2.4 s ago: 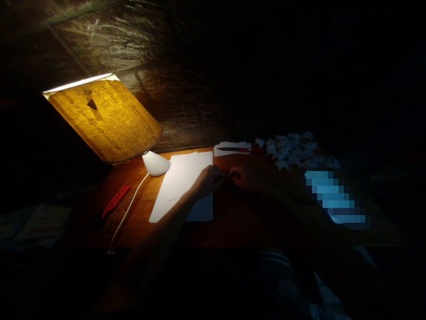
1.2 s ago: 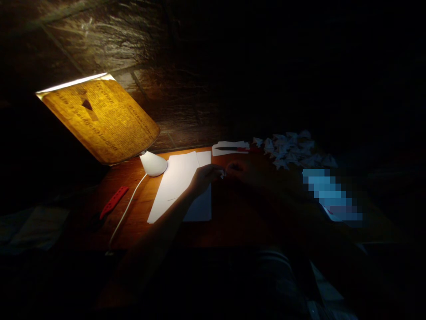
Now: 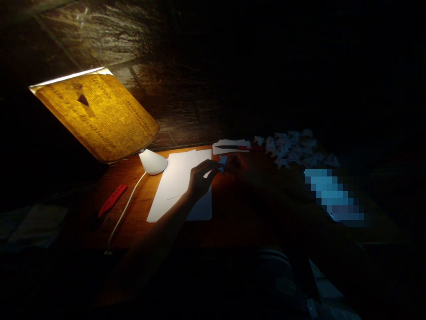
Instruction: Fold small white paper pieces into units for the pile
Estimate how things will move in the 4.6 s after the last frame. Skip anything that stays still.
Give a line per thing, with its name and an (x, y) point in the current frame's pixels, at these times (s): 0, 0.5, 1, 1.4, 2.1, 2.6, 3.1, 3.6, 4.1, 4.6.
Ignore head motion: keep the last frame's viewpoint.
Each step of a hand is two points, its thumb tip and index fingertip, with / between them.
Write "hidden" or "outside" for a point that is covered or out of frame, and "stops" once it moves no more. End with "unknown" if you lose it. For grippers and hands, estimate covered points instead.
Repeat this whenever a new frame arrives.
left hand: (220, 168)/(223, 166) (221, 170)/(224, 168) (221, 170)/(224, 167) (221, 169)/(224, 167) (221, 170)/(223, 169) (224, 171)/(223, 172) (222, 168)/(217, 168) (224, 168)/(218, 173) stops
right hand: (221, 167)/(227, 161) (221, 167)/(220, 161) (223, 168)/(221, 160) (225, 168)/(220, 161) (223, 167)/(222, 157) (221, 167)/(226, 158) (220, 168)/(224, 167) (220, 169)/(224, 172) stops

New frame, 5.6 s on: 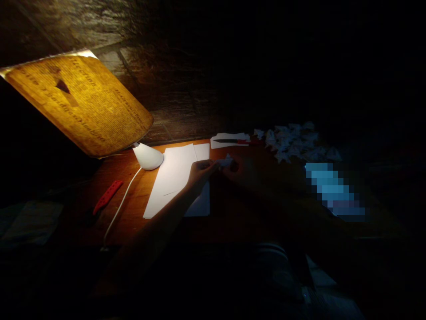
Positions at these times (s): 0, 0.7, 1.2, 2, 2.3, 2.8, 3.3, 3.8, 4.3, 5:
left hand: (222, 162)/(215, 171) (219, 161)/(213, 171) (220, 163)/(214, 170) (225, 166)/(218, 169) (226, 167)/(220, 170) (226, 170)/(220, 172) (226, 170)/(220, 171) (224, 167)/(219, 168) stops
right hand: (220, 169)/(225, 168) (215, 168)/(224, 169) (215, 166)/(223, 168) (224, 164)/(221, 161) (224, 166)/(220, 160) (224, 169)/(220, 168) (223, 167)/(219, 165) stops

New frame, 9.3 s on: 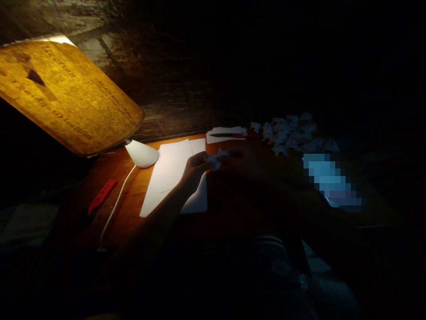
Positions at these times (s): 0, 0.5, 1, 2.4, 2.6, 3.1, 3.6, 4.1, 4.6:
small folded white paper: (216, 160) (219, 161) (220, 169) (214, 157) (216, 160) (218, 165) (219, 168) (214, 159) (212, 156)
left hand: (216, 164)/(206, 164) (218, 165)/(206, 167) (223, 174)/(215, 172) (218, 162)/(213, 165) (219, 165)/(211, 168) (221, 169)/(213, 171) (220, 172)/(213, 173) (216, 163)/(210, 165) (217, 161)/(212, 162)

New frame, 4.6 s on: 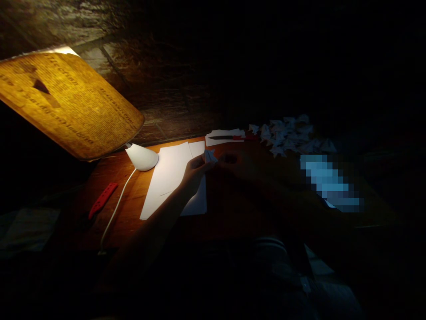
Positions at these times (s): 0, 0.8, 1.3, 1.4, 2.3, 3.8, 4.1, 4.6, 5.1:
small folded white paper: (210, 158) (214, 160) (217, 168) (217, 168) (217, 161) (217, 163) (217, 164) (220, 177) (221, 168)
left hand: (216, 164)/(210, 164) (215, 162)/(209, 162) (217, 163)/(211, 166) (215, 161)/(210, 165) (214, 162)/(209, 163) (217, 165)/(208, 167) (217, 165)/(208, 169) (221, 174)/(213, 174) (215, 169)/(220, 169)
right hand: (215, 165)/(221, 165) (215, 162)/(220, 163) (214, 168)/(219, 170) (215, 166)/(220, 168) (217, 158)/(224, 160) (216, 162)/(224, 164) (213, 163)/(221, 165) (219, 171)/(220, 170) (223, 168)/(226, 166)

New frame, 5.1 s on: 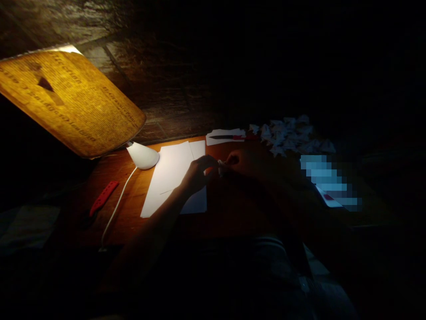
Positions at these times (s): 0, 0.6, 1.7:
left hand: (215, 169)/(221, 168) (220, 177)/(224, 177) (217, 172)/(221, 173)
right hand: (224, 167)/(227, 166) (229, 173)/(225, 175) (227, 173)/(223, 169)

